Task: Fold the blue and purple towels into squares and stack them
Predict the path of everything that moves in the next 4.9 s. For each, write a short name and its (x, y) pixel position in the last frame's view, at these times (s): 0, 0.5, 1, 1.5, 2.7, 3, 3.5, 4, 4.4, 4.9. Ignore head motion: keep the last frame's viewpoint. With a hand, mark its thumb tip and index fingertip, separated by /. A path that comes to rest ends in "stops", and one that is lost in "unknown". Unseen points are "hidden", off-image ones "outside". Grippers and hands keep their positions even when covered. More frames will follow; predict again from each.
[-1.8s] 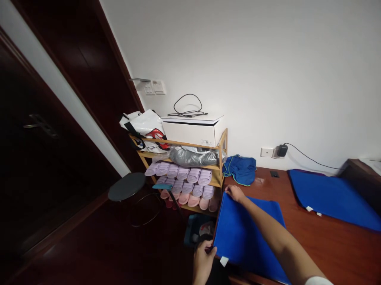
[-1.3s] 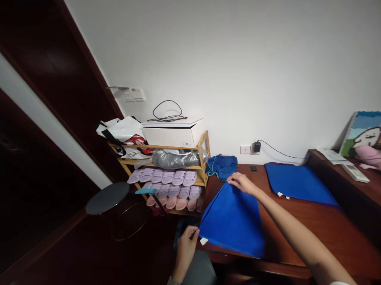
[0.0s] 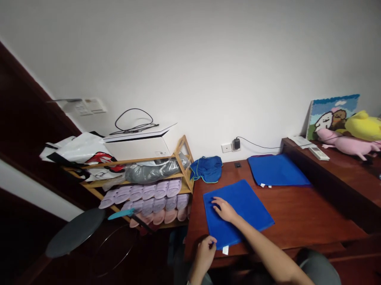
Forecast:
left hand: (213, 243)/(218, 243) (203, 244)/(206, 245) (219, 218)/(217, 207) (240, 198)/(239, 190) (238, 202)/(236, 192) (217, 200)/(213, 192) (234, 202)/(230, 192) (215, 202)/(212, 192) (234, 217)/(232, 205) (231, 225)/(228, 210)
right hand: (216, 205)/(212, 202) (259, 221)/(257, 208) (254, 221)/(253, 209) (244, 196)/(246, 187) (246, 196)/(248, 188) (246, 196)/(248, 188) (246, 196)/(248, 187) (246, 196)/(247, 187) (244, 213)/(245, 202) (250, 218)/(252, 206)

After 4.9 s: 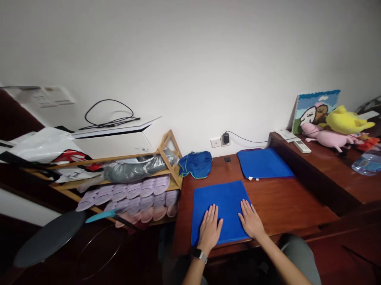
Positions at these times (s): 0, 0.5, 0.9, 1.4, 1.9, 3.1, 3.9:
left hand: (219, 221)/(216, 206) (204, 230)/(199, 216) (219, 205)/(217, 194) (202, 197)/(198, 190) (236, 195)/(235, 187) (204, 194)/(203, 186) (201, 195)/(199, 187)
right hand: (238, 213)/(239, 201) (239, 215)/(241, 202) (238, 197)/(238, 189) (234, 190)/(237, 182) stops

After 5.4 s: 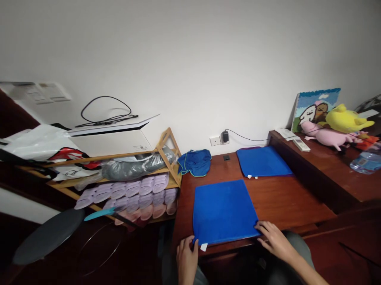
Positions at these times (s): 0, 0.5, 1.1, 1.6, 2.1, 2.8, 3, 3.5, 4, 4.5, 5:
plain royal blue towel: (224, 211) (227, 214) (268, 224) (269, 143) (261, 158) (274, 176) (265, 145) (260, 159) (262, 161) stops
left hand: (195, 239)/(195, 237) (198, 239)/(198, 232) (216, 193)/(218, 195) (239, 138)/(239, 139) (243, 169)/(246, 170) (243, 145)/(241, 146) (241, 135)/(240, 135) (243, 169)/(246, 171) (244, 175)/(246, 172) (196, 195)/(197, 190) (194, 199)/(198, 191)
right hand: (259, 236)/(254, 228) (269, 231)/(259, 224) (319, 193)/(311, 188) (305, 128)/(303, 128) (288, 165)/(284, 165) (302, 143)/(301, 143) (297, 129)/(296, 129) (289, 166)/(283, 165) (288, 173)/(285, 170) (245, 206)/(241, 204) (201, 177)/(199, 177)

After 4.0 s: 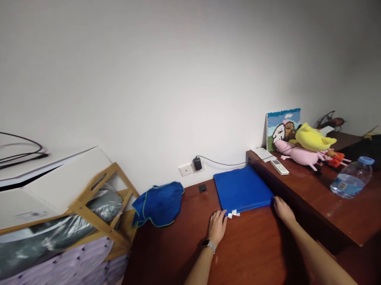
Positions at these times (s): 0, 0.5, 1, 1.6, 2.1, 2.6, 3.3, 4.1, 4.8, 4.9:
blue towel with green trim: (160, 203) (160, 203) (158, 209) (148, 236) outside outside outside outside outside outside
blue towel with thin green trim: hidden hidden hidden hidden hidden hidden hidden (157, 237) (165, 208) (165, 208)
left hand: (225, 216)/(228, 210) (156, 270)/(160, 257) (152, 277)/(160, 260) (150, 272)/(153, 263) (143, 279)/(148, 259) outside outside (181, 244)/(186, 235) (165, 242)/(167, 237) outside/(161, 278)
right hand: (276, 202)/(272, 197) (229, 274)/(224, 270) (167, 230)/(166, 230) (148, 192)/(152, 189) (143, 220)/(145, 215) outside outside outside outside (216, 284)/outside

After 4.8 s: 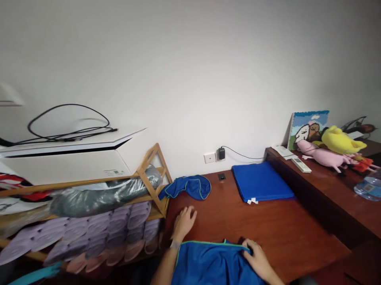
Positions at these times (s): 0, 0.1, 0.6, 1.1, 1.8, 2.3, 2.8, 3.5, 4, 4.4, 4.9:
blue towel with green trim: (215, 265) (217, 276) outside outside outside (232, 265) (231, 261) (232, 256) stops
left hand: (194, 212)/(193, 209) (193, 242)/(192, 237) (170, 237)/(171, 229) (90, 282)/(87, 274) unknown
right hand: (242, 250)/(244, 253) (242, 247)/(244, 251) (263, 271)/(264, 265) outside (352, 242)/(344, 238) (264, 211)/(260, 206) (272, 224)/(268, 215) (259, 213)/(258, 203) (265, 213)/(263, 203) (241, 216)/(238, 204) (269, 212)/(267, 203)

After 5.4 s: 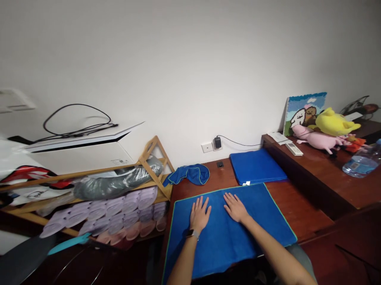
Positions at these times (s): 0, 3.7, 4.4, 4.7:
blue towel with green trim: (225, 228) (189, 254) (204, 234) (203, 227)
left hand: (209, 207)/(207, 197) outside (113, 248)/(108, 243) (118, 238)/(118, 233)
right hand: (224, 206)/(222, 195) (197, 189)/(196, 189) (257, 188)/(249, 186) (272, 201)/(260, 192)

